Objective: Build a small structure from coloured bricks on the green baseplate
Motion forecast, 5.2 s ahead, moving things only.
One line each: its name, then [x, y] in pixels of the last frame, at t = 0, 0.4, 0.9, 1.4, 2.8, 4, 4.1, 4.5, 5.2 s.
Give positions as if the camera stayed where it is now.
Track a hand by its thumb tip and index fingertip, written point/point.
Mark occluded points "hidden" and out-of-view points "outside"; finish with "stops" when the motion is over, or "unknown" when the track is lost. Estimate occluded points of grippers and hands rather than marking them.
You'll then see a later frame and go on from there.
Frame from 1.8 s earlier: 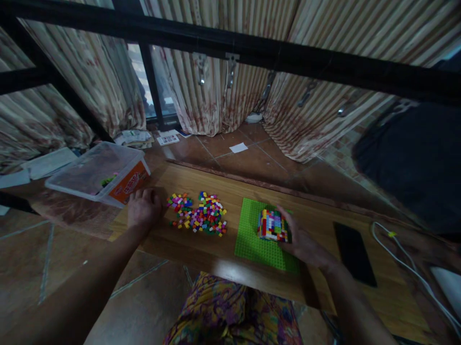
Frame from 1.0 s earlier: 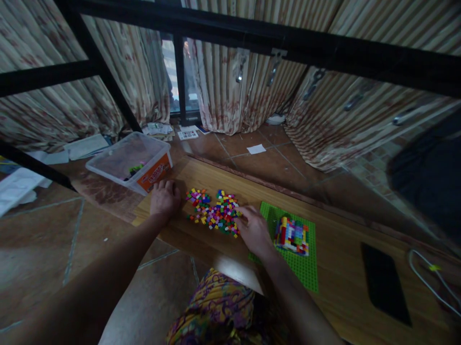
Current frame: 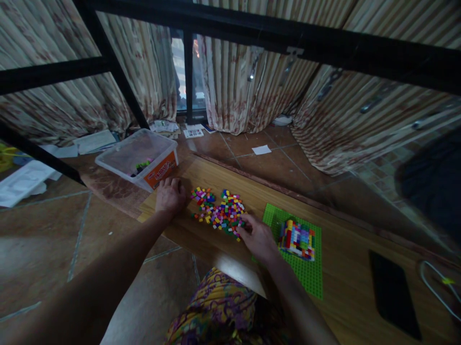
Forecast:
small purple brick: hidden hidden hidden hidden hidden [257, 247] [248, 244] [234, 239] [237, 247]
left hand: [183, 187]/[182, 183] [182, 187]/[181, 184] [182, 188]/[182, 184] [183, 187]/[182, 184] [178, 185]/[177, 180] [262, 252]/[260, 257] [254, 249]/[251, 253] [239, 244]/[234, 238] [243, 254]/[237, 254]
right hand: [240, 227]/[237, 218] [236, 203]/[231, 201] [221, 198]/[222, 192] [225, 200]/[222, 198] [225, 215]/[224, 201] [262, 243]/[256, 241] [258, 236]/[253, 235] [247, 222]/[241, 221] [241, 246]/[236, 251]

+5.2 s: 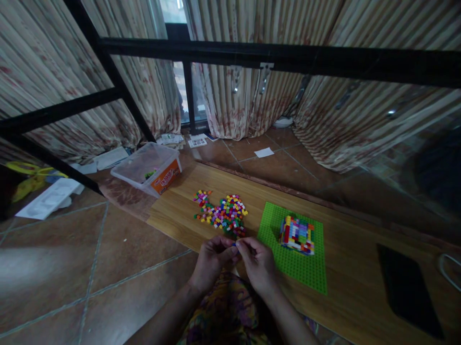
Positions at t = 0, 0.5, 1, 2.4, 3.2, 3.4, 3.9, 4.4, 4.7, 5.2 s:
small purple brick: [235, 242] [220, 236] hidden hidden hidden hidden hidden hidden hidden hidden
small white brick: hidden hidden hidden [236, 249] [229, 238] hidden hidden hidden hidden hidden
left hand: [240, 248]/[236, 249] [225, 239]/[223, 237] [217, 232]/[220, 225] [239, 251]/[238, 257] [230, 240]/[226, 241] [232, 241]/[228, 244] [234, 251]/[231, 255] [212, 235]/[212, 234] [211, 232]/[214, 228] [208, 236]/[212, 226]
right hand: [238, 241]/[235, 247] [245, 218]/[243, 221] [239, 224]/[237, 219] [240, 245]/[239, 250] [239, 226]/[235, 225] [231, 237]/[228, 240] [233, 246]/[232, 258] [236, 224]/[235, 224] [235, 222]/[230, 219] [225, 222]/[219, 223]

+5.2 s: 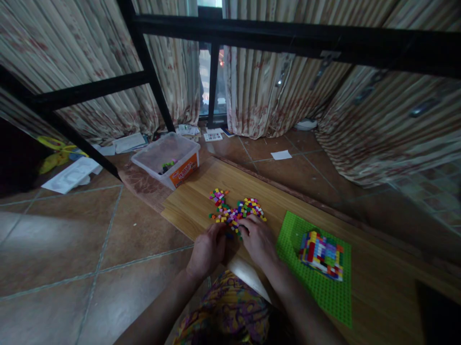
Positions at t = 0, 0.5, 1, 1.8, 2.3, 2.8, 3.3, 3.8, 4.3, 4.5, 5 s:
small blue brick: hidden hidden [308, 253] [364, 260] [357, 254] [356, 255] [300, 265] hidden hidden hidden hidden
left hand: [222, 237]/[227, 228] [223, 239]/[228, 229] [239, 244]/[238, 234] [287, 251]/[291, 245] [302, 250]/[307, 243] [300, 250]/[306, 245] [248, 236]/[250, 230] [215, 199]/[217, 197] [228, 191]/[227, 192] [249, 198]/[249, 198] [327, 233]/[325, 238]
right hand: [241, 226]/[235, 225] [232, 239]/[228, 240] [312, 262]/[305, 251] [376, 267]/[357, 256] [371, 261]/[353, 251] [368, 262]/[352, 253] [308, 272]/[299, 263] [259, 232]/[252, 228] [264, 236]/[257, 233] [293, 251]/[284, 246] [384, 290]/[371, 281]

